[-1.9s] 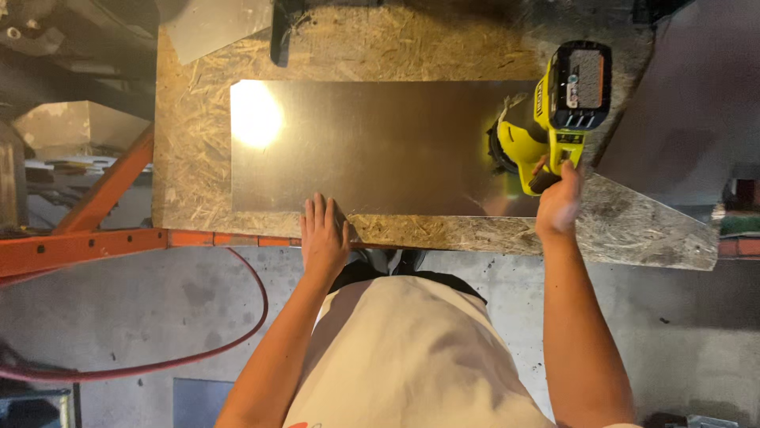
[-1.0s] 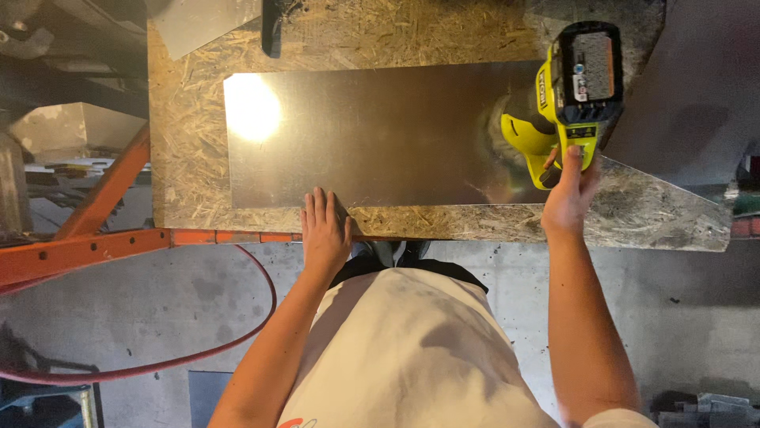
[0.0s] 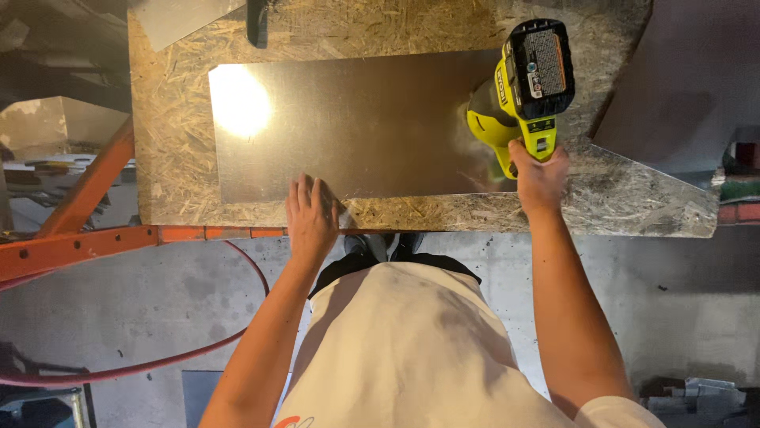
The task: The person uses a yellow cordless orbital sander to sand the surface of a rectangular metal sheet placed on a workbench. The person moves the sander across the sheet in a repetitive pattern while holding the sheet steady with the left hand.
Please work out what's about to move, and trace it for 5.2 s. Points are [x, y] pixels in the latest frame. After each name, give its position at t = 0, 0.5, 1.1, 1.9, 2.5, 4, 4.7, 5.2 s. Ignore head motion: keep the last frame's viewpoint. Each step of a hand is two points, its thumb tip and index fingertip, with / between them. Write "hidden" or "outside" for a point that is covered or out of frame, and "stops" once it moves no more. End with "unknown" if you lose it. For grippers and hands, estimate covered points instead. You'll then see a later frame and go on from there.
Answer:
yellow cordless orbital sander: [522, 100] [528, 94] [542, 76] [541, 62] [530, 82] [533, 129] [535, 151] [529, 151]
left hand: [336, 208]/[317, 182] [336, 194]/[310, 182] [335, 194]/[310, 170] [336, 195]/[312, 170] [335, 193]/[309, 165] [335, 194]/[296, 157] [333, 195]/[296, 158] unknown
right hand: [511, 139]/[516, 142] [515, 135]/[520, 140] [527, 117]/[534, 117] [529, 103]/[535, 102] [515, 126]/[523, 128] [521, 170]/[527, 173] [522, 189]/[531, 188] [516, 189]/[525, 191]

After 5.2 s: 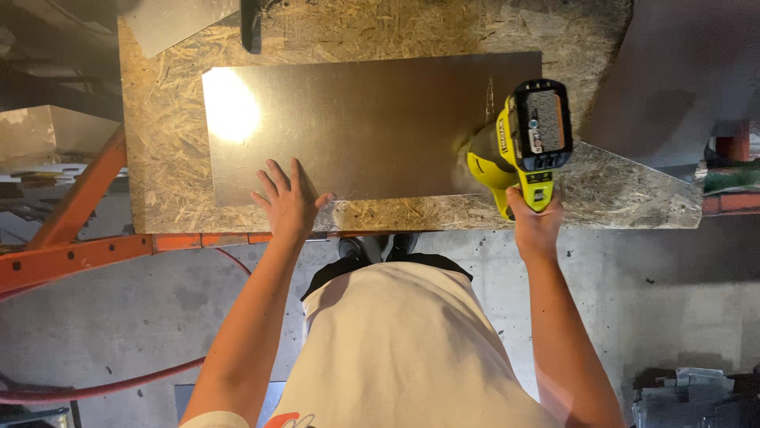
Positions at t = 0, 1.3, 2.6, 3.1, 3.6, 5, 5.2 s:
yellow cordless orbital sander: [522, 149] [476, 146] [486, 97] [481, 68] [464, 60] [451, 103] [450, 114]
right hand: [511, 186]/[520, 187] [462, 189]/[478, 186] [472, 135]/[487, 133] [469, 107]/[482, 106] [457, 99]/[467, 97] [437, 146]/[450, 141] [436, 154]/[450, 152]

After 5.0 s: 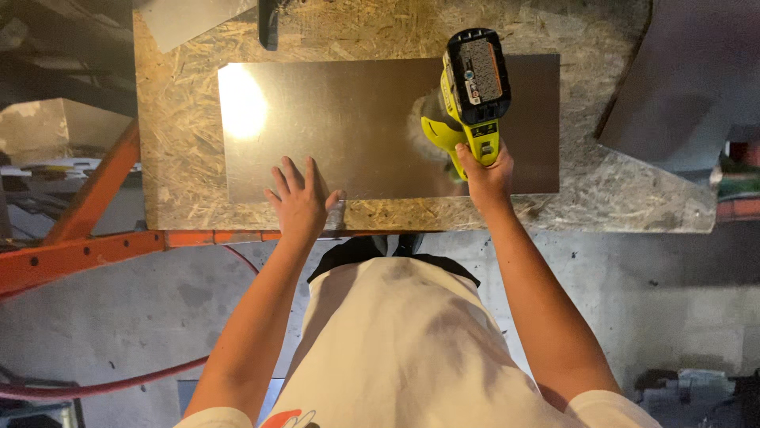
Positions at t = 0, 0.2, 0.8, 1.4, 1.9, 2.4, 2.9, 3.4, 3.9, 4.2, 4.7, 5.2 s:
yellow cordless orbital sander: [469, 103] [468, 114] [468, 127] [474, 141] [469, 153] [458, 158] [440, 158] [437, 152] [442, 130] [435, 118] [435, 97] [435, 81]
left hand: [341, 198]/[308, 159] [318, 197]/[307, 166] [299, 207]/[287, 179] [297, 202]/[290, 181] [300, 206]/[289, 180] stops
right hand: [454, 146]/[467, 141] [453, 154]/[467, 152] [454, 168]/[467, 168] [461, 179]/[474, 176] [455, 192]/[467, 192] [445, 200]/[457, 198] [431, 202]/[444, 198] [424, 195]/[437, 192] [431, 175]/[446, 171] [423, 163]/[438, 158] [423, 141]/[439, 136] [424, 123]/[439, 120]

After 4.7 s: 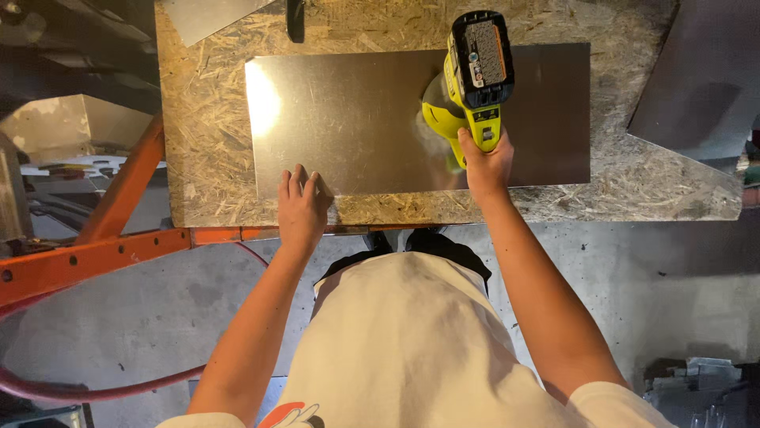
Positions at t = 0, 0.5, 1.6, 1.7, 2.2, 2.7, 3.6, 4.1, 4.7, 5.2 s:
yellow cordless orbital sander: [470, 87] [470, 70] [448, 54] [444, 54] [433, 64] [433, 79] [433, 105] [432, 119] [428, 133] [425, 148]
right hand: [456, 131]/[472, 126] [458, 113]/[472, 110] [437, 94]/[453, 87] [436, 94]/[451, 88] [424, 106]/[441, 99] [422, 124]/[441, 114] [432, 145]/[432, 164] [429, 158]/[424, 178] [428, 175]/[423, 192] [426, 189]/[424, 201]

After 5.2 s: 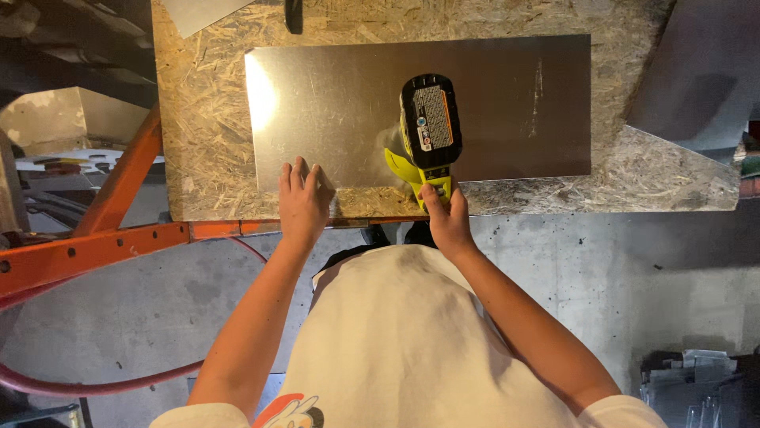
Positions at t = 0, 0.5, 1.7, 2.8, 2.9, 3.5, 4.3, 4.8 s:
yellow cordless orbital sander: [425, 141] [417, 149] [388, 130] [392, 95] [390, 90] [383, 65] [387, 56] [368, 70]
left hand: [329, 197]/[317, 167] [329, 196]/[317, 167] [329, 195]/[318, 165] [329, 194]/[317, 166] [329, 194]/[317, 166] [330, 196]/[318, 168] [326, 190]/[317, 165] [292, 192]/[284, 179]
right hand: [427, 183]/[424, 195] [421, 193]/[422, 194] [394, 179]/[395, 180] [389, 140]/[392, 151] [387, 132]/[390, 144] [384, 109]/[386, 121] [381, 99]/[384, 108] [366, 113]/[371, 124]

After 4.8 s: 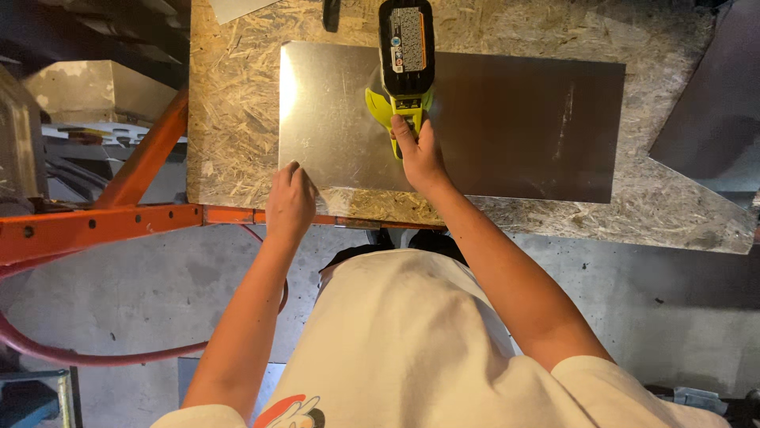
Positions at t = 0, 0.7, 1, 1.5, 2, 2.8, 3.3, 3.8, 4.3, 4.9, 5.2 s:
yellow cordless orbital sander: [403, 75] [388, 95] [376, 109] [380, 123] [362, 128] [329, 138] [341, 112] [331, 90] [334, 62] [298, 46] [290, 42]
left hand: [309, 187]/[303, 173] [308, 186]/[301, 170] [310, 186]/[302, 169] [310, 186]/[302, 170] [290, 197]/[291, 177] [288, 210]/[290, 175] [290, 205]/[290, 175] [294, 211]/[290, 176] [296, 212]/[290, 176] [296, 206]/[287, 173] [294, 202]/[288, 174]
right hand: [396, 117]/[398, 129] [385, 138]/[386, 152] [380, 154]/[383, 168] [377, 162]/[382, 182] [361, 175]/[360, 169] [330, 182]/[341, 196] [340, 151]/[339, 148] [328, 128]/[334, 139] [335, 99]/[336, 106] [297, 81]/[301, 80] [288, 77]/[293, 75]

